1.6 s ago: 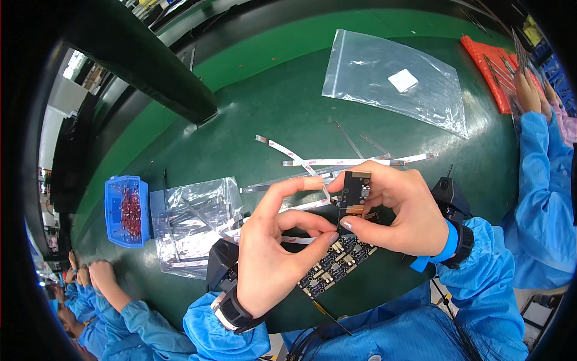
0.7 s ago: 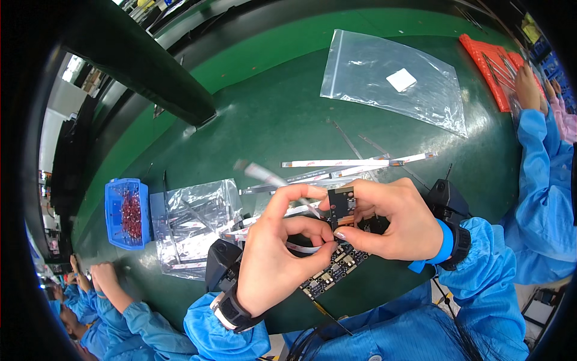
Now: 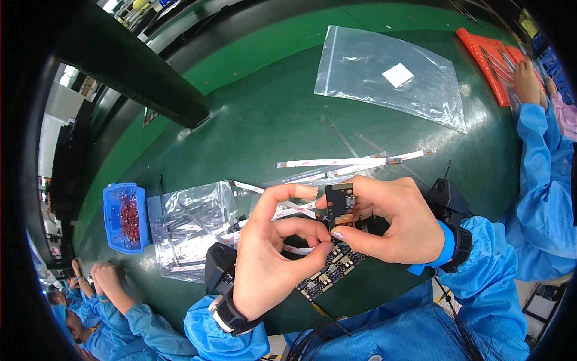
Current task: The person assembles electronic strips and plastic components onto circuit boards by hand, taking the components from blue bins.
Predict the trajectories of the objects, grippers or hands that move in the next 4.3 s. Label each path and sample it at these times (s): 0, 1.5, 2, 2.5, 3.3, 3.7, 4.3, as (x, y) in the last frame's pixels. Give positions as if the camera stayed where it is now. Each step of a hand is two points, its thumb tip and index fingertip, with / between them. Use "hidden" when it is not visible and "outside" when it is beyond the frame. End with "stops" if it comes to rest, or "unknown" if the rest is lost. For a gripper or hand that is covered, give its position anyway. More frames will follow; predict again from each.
two-section black circuit board: (339, 206) (329, 215) (315, 115) (299, 14) (277, 8) stops
white ribbon cable: (298, 250) (290, 242) (216, 163) (280, 3) outside stops
small black circuit board: hidden hidden (367, 233) (367, 233) (367, 233) (365, 218) (349, 158)
left hand: (330, 248)/(309, 194) (322, 235)/(304, 194) (282, 228)/(226, 171) (313, 236)/(300, 203) (272, 211)/(265, 183) (293, 214)/(292, 190) (329, 209)/(333, 184)
right hand: (344, 232)/(326, 201) (338, 224)/(337, 201) (335, 109)/(320, 105) (318, 16)/(317, 16) (395, 216)/(389, 198) (376, 217)/(374, 206) (357, 158)/(352, 149)

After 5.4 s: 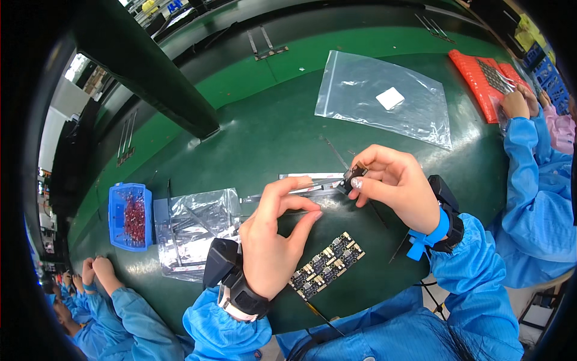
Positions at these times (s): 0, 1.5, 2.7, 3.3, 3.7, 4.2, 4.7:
small black circuit board: (352, 179) (341, 206) (337, 218) (336, 219) (336, 221) (336, 227) (340, 221)
white ribbon cable: (302, 211) (305, 223) (307, 234) (308, 236) (309, 237) (307, 243) (309, 235)
left hand: (311, 215)/(302, 181) (324, 229)/(306, 186) (326, 242)/(303, 186) (327, 243)/(307, 186) (328, 244)/(310, 194) (332, 243)/(312, 211) (334, 242)/(310, 202)
right hand: (354, 183)/(351, 174) (349, 212)/(337, 191) (345, 223)/(335, 206) (347, 225)/(336, 211) (348, 227)/(335, 214) (348, 233)/(335, 220) (349, 226)/(339, 212)

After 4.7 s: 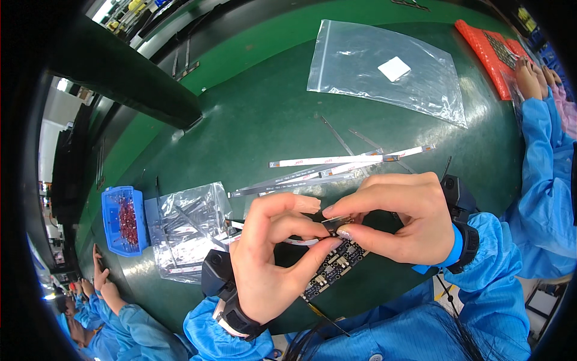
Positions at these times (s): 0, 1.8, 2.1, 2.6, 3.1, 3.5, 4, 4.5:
small black circuit board: (337, 224) (301, 118) (261, 12) (209, 38) stops
white ribbon cable: (299, 242) (176, 62) (252, 15) (214, 19) stops
long black circuit board strip: (330, 262) (330, 262) (330, 262) (330, 262) (315, 266) (328, 231) (322, 240) (332, 259)
long black circuit board strip: (337, 272) (337, 272) (337, 272) (337, 272) (327, 279) (329, 250) (321, 260) (333, 272)
thin black edge strip with yellow tape: (316, 310) (316, 310) (316, 310) (316, 310) (311, 306) (291, 267) (285, 285) (297, 292)
left hand: (333, 242)/(301, 198) (277, 237)/(243, 196) (298, 240)/(287, 217) (294, 231)/(289, 210) (284, 258)/(282, 233) (258, 221)/(266, 222) (287, 239)/(280, 246) (299, 253)/(298, 257)
right hand: (350, 225)/(337, 211) (373, 106)/(367, 87) (291, 22)/(292, 17) (308, 25)/(297, 16) (354, 270)/(331, 253) (349, 239)/(348, 219) (335, 251)/(327, 236) (317, 261)/(313, 253)

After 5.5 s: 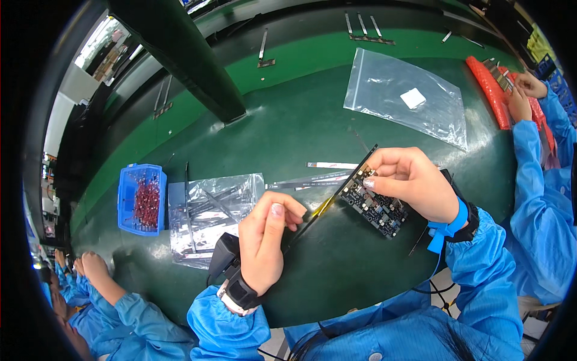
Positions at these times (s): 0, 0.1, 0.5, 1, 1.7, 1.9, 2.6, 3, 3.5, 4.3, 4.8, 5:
long black circuit board strip: (380, 195) (381, 196) (358, 159) (347, 179) (369, 184) (354, 173) hidden hidden hidden hidden hidden hidden
long black circuit board strip: (368, 209) (366, 210) (374, 168) (365, 190) (388, 196) (366, 192) hidden hidden hidden hidden hidden hidden
thin black edge strip with yellow tape: (323, 207) (322, 199) (328, 201) (282, 222) (298, 193) (283, 191) hidden hidden hidden hidden hidden hidden
left hand: (276, 202)/(299, 211) (258, 199)/(287, 205) (311, 222)/(324, 213) (313, 226)/(315, 193) (314, 215)/(317, 226) (298, 207)/(303, 222) (407, 168)/(412, 155) (475, 199)/(482, 188) (498, 208)/(504, 198) (408, 176)/(408, 163) (356, 190)/(354, 179) (302, 214)/(300, 202)
right hand: (367, 186)/(362, 183) (370, 185)/(362, 179) (387, 183)/(389, 180) (387, 208)/(365, 208) (358, 203)/(355, 186) (344, 205)/(335, 178) (379, 187)/(390, 173) (436, 191)/(445, 183) (445, 180)/(455, 170) (341, 169)/(345, 156) (303, 198)/(303, 185) (298, 216)/(309, 203)

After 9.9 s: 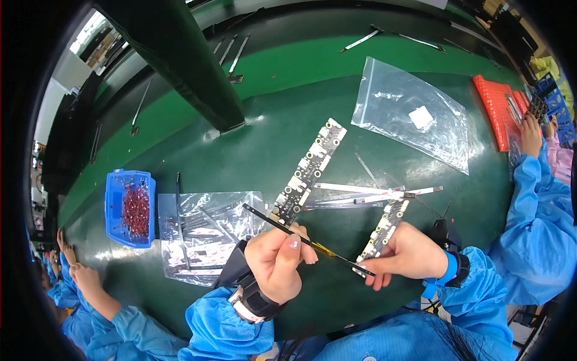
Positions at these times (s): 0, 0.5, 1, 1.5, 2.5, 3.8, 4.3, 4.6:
long black circuit board strip: (307, 171) (369, 209) (377, 214) (387, 226) (387, 232) (394, 257) (392, 199) (353, 231)
long black circuit board strip: (382, 233) (370, 210) stops
thin black edge strip with yellow tape: (311, 244) (337, 264) (340, 259) (343, 264) (345, 272) (352, 269) (341, 271) (328, 290)
left hand: (293, 236)/(309, 248) (330, 258)/(331, 271) (325, 248)/(325, 257) (331, 256)/(319, 265) (331, 261)/(325, 267) (335, 257)/(332, 260) (323, 256)/(317, 269) (303, 262)/(303, 284)
right hand: (363, 268)/(362, 269) (365, 242)/(348, 212) (351, 236)/(349, 224) (346, 257)/(341, 241) (348, 265)/(344, 256) (352, 258)/(348, 249) (359, 233)/(355, 230) (344, 277)/(362, 285)

